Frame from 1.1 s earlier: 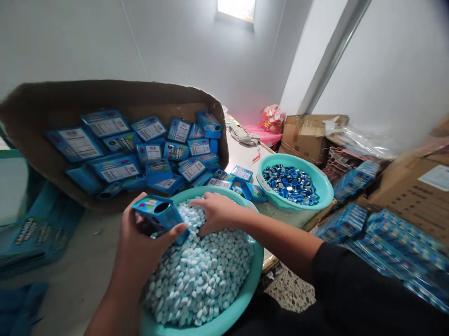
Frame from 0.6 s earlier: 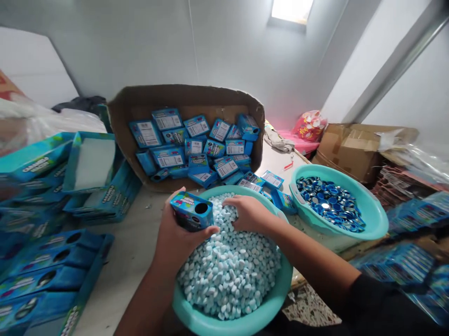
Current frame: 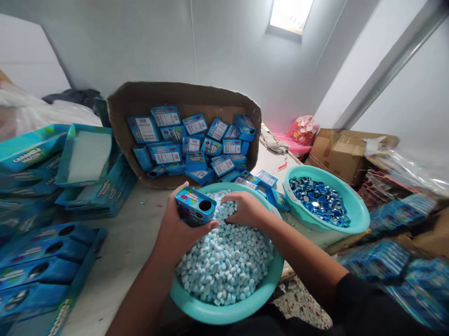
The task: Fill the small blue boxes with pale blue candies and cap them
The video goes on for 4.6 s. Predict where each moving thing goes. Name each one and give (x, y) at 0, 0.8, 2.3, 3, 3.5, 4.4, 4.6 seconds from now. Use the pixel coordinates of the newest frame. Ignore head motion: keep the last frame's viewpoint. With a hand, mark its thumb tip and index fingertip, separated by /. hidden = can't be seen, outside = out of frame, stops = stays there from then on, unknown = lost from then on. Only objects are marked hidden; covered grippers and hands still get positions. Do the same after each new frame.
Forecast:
small blue candy box with a round hole: (195, 207) (195, 186) (233, 190) stops
handful of pale blue candies: (229, 209) (237, 195) (260, 194) (251, 194) (244, 174) (241, 169) (242, 169)
left hand: (215, 219)/(185, 182) (221, 195)/(187, 169) (237, 200)/(235, 187) (232, 202)/(231, 189) (232, 204)/(230, 189) (231, 204)/(229, 191) (231, 204)/(228, 193)
right hand: (228, 217)/(218, 205) (228, 204)/(226, 198) (245, 195)/(251, 189) (236, 189)/(243, 182) (233, 167)/(241, 160) (234, 161)/(245, 155) (237, 160)/(247, 156)

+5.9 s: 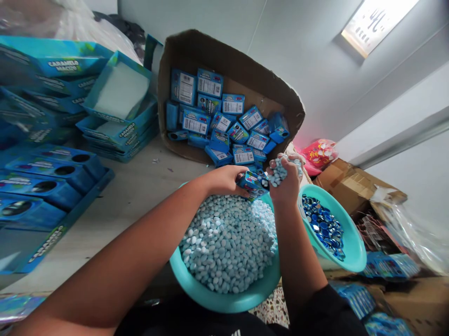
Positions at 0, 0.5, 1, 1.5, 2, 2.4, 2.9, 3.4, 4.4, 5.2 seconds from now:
left hand: (250, 199)/(251, 185) (250, 198)/(252, 185) (260, 196)/(265, 175) (260, 190)/(266, 177) (259, 189)/(262, 175) (258, 189)/(260, 177) stops
right hand: (282, 161)/(291, 160) (283, 161)/(291, 160) (284, 162)/(291, 163) (284, 163)/(289, 165) (285, 163)/(289, 166) (286, 163)/(290, 165) (286, 164)/(289, 167) (286, 164)/(288, 173) (286, 163)/(288, 158) (292, 161)/(287, 154)

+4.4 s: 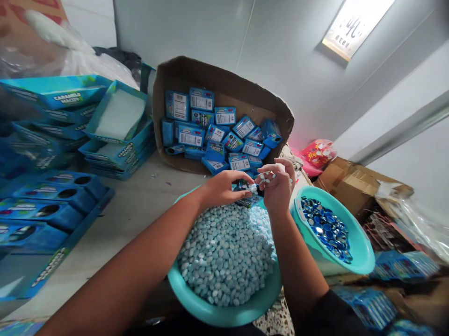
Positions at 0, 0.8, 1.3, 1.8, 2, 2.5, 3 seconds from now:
left hand: (252, 195)/(254, 185) (252, 195)/(254, 184) (252, 194)/(254, 185) (247, 190)/(252, 186) (247, 190)/(252, 185) (246, 187)/(248, 186) (248, 187)/(251, 188)
right hand: (276, 168)/(277, 163) (281, 166)/(276, 159) (282, 167)/(269, 166) (269, 165)/(262, 167) (269, 164)/(261, 167) (267, 166)/(260, 168) (272, 165)/(259, 170)

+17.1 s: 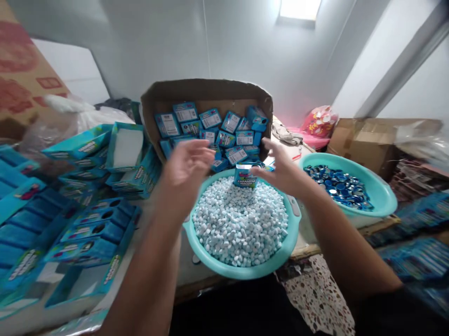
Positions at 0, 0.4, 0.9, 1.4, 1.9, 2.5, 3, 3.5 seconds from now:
handful of pale blue candies: hidden hidden hidden (241, 209) (256, 196) (257, 170) (266, 151) (264, 153)
right hand: (254, 170)/(259, 145) (251, 178)/(247, 160) (236, 229)/(235, 211) (236, 216)/(235, 211) (238, 197)/(245, 204) (257, 143)/(258, 158) (272, 128)/(270, 143) (265, 130)/(266, 145)

